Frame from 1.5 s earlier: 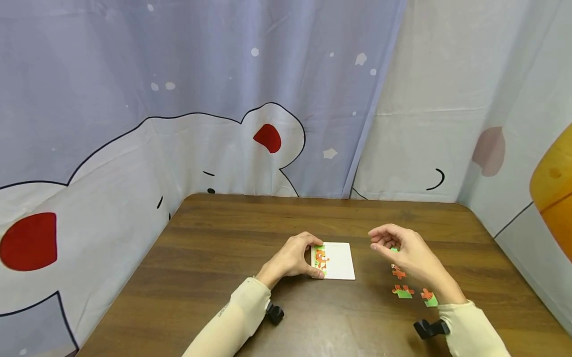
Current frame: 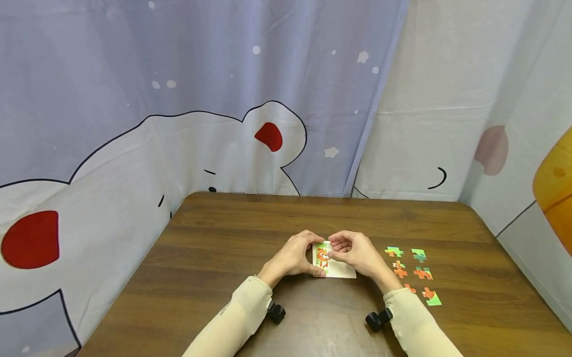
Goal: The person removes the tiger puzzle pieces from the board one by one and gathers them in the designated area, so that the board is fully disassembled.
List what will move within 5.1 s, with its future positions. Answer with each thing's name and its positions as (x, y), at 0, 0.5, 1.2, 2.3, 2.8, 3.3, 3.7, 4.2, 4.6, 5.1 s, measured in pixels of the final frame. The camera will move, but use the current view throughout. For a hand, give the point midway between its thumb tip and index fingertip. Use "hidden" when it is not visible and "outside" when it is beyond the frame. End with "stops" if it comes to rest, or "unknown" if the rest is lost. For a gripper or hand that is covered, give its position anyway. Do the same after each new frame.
green and orange puzzle piece: (321, 248) (321, 248) (321, 248) (321, 248) (321, 248) (321, 248) (319, 249) (312, 259) stops
right hand: (325, 246) (322, 251) (322, 254) (323, 254) (322, 256) (322, 256) (322, 257) (321, 255) (320, 262) (324, 253)

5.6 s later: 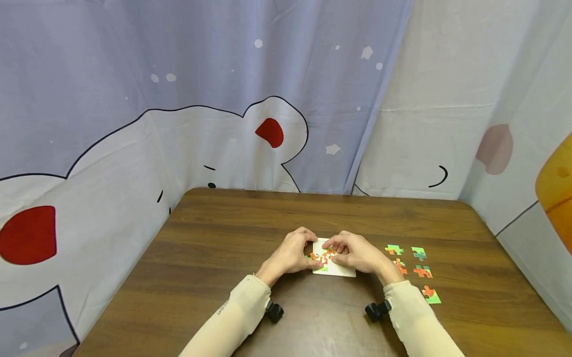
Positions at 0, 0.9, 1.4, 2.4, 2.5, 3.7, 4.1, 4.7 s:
orange and white puzzle piece: (329, 254) (329, 253) (330, 253) (333, 245) (338, 240) (377, 231) (375, 241) (374, 248)
right hand: (325, 252) (327, 252) (329, 252) (332, 245) (336, 240) (375, 232) (372, 241) (371, 248)

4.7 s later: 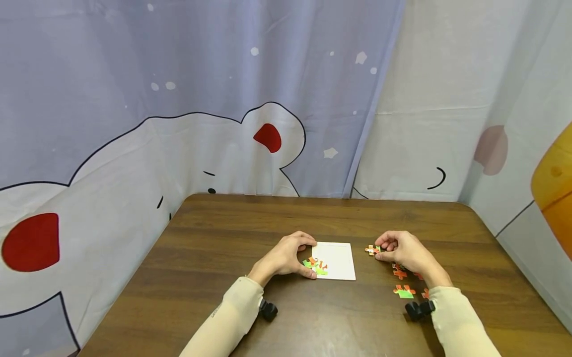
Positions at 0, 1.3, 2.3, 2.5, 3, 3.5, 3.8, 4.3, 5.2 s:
right hand: (370, 250) (371, 232) (347, 231) (338, 233) (321, 242) (312, 254) (310, 257) (308, 259) (313, 257)

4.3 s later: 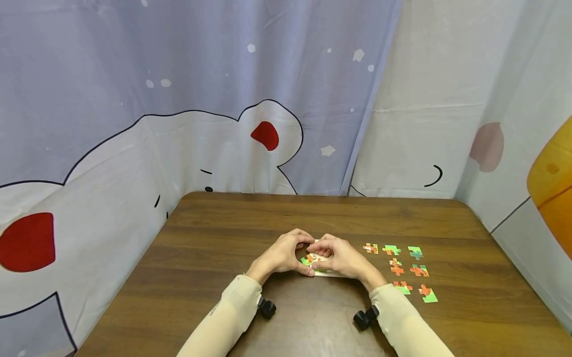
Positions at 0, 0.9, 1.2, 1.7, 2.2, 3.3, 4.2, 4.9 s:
green and orange puzzle piece: (307, 260) (311, 257) (317, 249) (327, 238) (356, 228) (372, 255) (373, 262) (373, 262)
right hand: (306, 257) (310, 255) (316, 249) (327, 237) (353, 229) (370, 254) (370, 259) (371, 259)

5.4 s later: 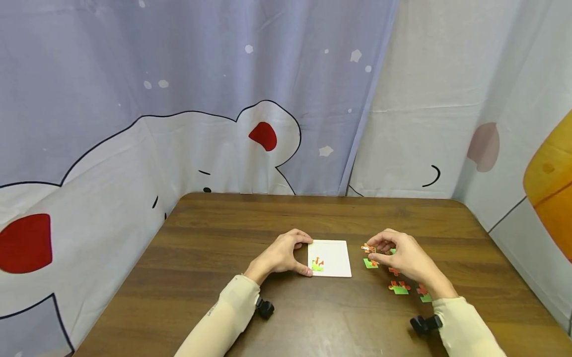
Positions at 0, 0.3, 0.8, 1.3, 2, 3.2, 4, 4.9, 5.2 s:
green, white and orange corner puzzle piece: (318, 265) (318, 265) (318, 265) (318, 265) (318, 265) (317, 266) (317, 263) (347, 246) (365, 252)
right hand: (364, 250) (353, 242) (337, 235) (326, 243) (315, 261) (314, 266) (314, 264) (345, 245) (362, 251)

